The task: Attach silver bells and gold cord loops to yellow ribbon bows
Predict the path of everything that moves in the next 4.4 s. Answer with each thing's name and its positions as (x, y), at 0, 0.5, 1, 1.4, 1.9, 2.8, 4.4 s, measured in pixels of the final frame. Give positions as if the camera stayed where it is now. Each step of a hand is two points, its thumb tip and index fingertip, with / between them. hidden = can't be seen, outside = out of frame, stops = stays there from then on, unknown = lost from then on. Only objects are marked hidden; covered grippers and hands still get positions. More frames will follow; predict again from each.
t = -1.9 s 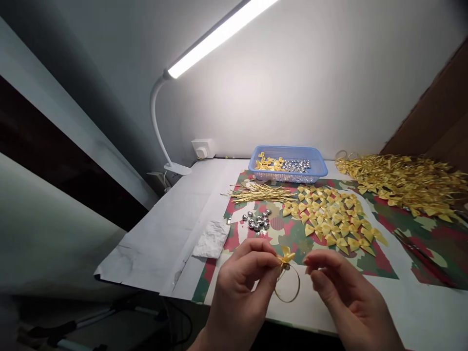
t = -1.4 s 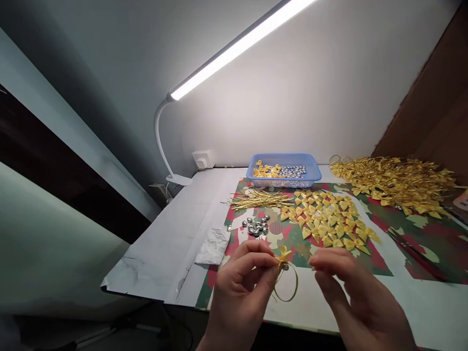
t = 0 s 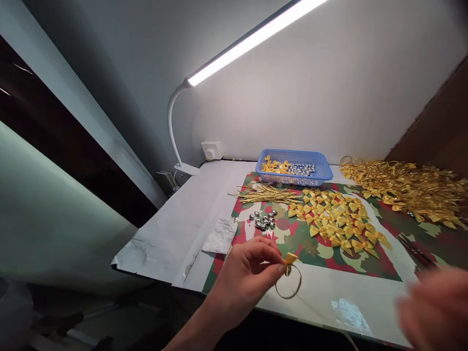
yellow bow with bell and gold loop: (290, 265) (301, 279) (304, 282) (301, 272) (294, 266) (301, 268) (300, 279)
needle with pale yellow thread: hidden (301, 318) (308, 311) (306, 291) (305, 293) (300, 299) hidden
left hand: (287, 266)/(290, 274) (295, 286)/(305, 271) (298, 279)/(305, 279) (291, 269)/(298, 273) (287, 266)/(299, 273) (281, 278)/(301, 277) (285, 276)/(298, 282)

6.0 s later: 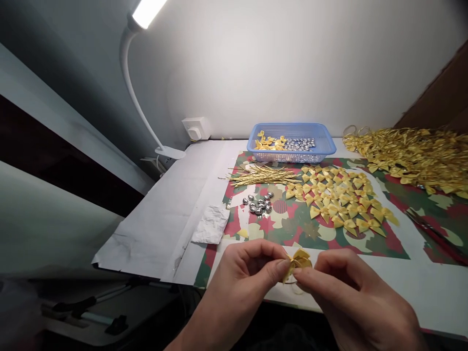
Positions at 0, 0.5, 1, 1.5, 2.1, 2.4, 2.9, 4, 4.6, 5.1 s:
yellow bow with bell and gold loop: (298, 263) (295, 260) (297, 259) (295, 259) (299, 263) (301, 262) (301, 264) (304, 260) (291, 252) (300, 261)
needle with pale yellow thread: (297, 289) (298, 287) (300, 285) (299, 285) (299, 288) (300, 288) (301, 289) (315, 308) (307, 299) (302, 293)
left hand: (296, 261)/(295, 271) (292, 254)/(290, 266) (295, 255)/(293, 266) (295, 256)/(294, 269) (301, 264)/(299, 272) (303, 263)/(301, 274) (303, 265)/(299, 277) (304, 264)/(301, 273) (278, 251)/(285, 266) (283, 261)/(292, 277)

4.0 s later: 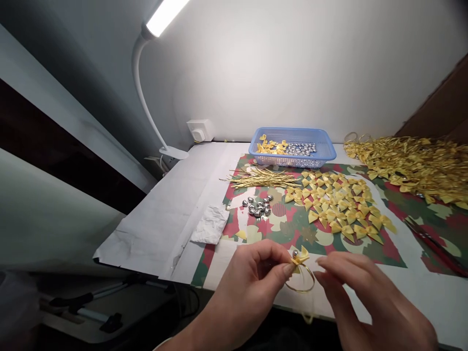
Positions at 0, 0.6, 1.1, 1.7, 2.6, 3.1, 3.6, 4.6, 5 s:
yellow bow with bell and gold loop: (300, 262) (288, 254) (296, 263) (298, 272) (282, 250) (288, 254) (279, 247) (281, 245) (291, 261)
needle with pale yellow thread: (309, 310) (302, 301) (296, 295) (301, 305) hidden hidden (290, 271) (291, 294) (323, 285)
left hand: (300, 266)/(297, 275) (275, 253)/(281, 268) (280, 263)/(288, 278) (286, 267)/(293, 278) (273, 246)/(274, 254) (278, 255)/(280, 263) (269, 245)/(272, 257) (269, 247)/(278, 260) (285, 253)/(285, 250)

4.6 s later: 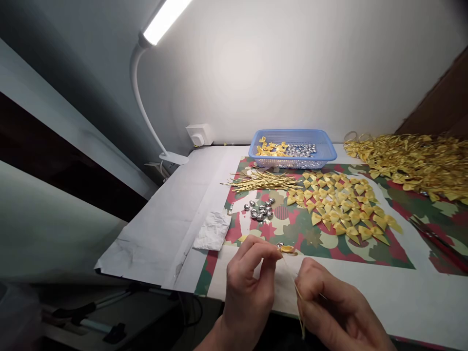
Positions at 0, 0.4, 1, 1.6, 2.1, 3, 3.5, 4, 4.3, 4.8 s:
yellow bow with bell and gold loop: (286, 250) (297, 267) (299, 268) (299, 274) (295, 263) (288, 259) (295, 254) (295, 258) (292, 261) (289, 258)
needle with pale yellow thread: (299, 302) (332, 292) (311, 295) hidden hidden (291, 279) (292, 295) (292, 312) (292, 322) (290, 318)
left hand: (274, 253)/(284, 266) (291, 259)/(290, 256) (294, 269)/(298, 251) (289, 269)/(296, 273) (284, 267)/(294, 266) (277, 260)/(292, 276) (293, 251)/(300, 271) (302, 271)/(301, 282) (299, 266)/(300, 274) (292, 255)/(290, 271)
right hand: (300, 295)/(315, 323) (330, 282)/(327, 269) (310, 268)/(318, 300) (306, 268)/(309, 295) unknown

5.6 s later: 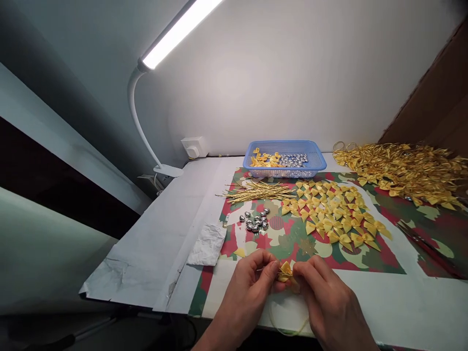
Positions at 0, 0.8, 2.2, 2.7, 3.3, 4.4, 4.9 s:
yellow bow with bell and gold loop: (286, 273) (295, 271) (286, 268) (284, 266) (362, 295) (346, 286) (318, 271)
thread snips: (428, 249) (428, 249) (428, 249) (428, 249) hidden outside (345, 284)
needle with pale yellow thread: (288, 330) (295, 312) hidden hidden (407, 300) (401, 284) (334, 271)
left hand: (287, 257)/(282, 276) (291, 275)/(292, 292) (294, 266)/(270, 264) (287, 263)/(265, 264) (364, 285)/(352, 258) (350, 291)/(343, 282) (316, 279)/(318, 277)
right hand: (304, 277)/(291, 278) (303, 250)/(302, 252) unknown

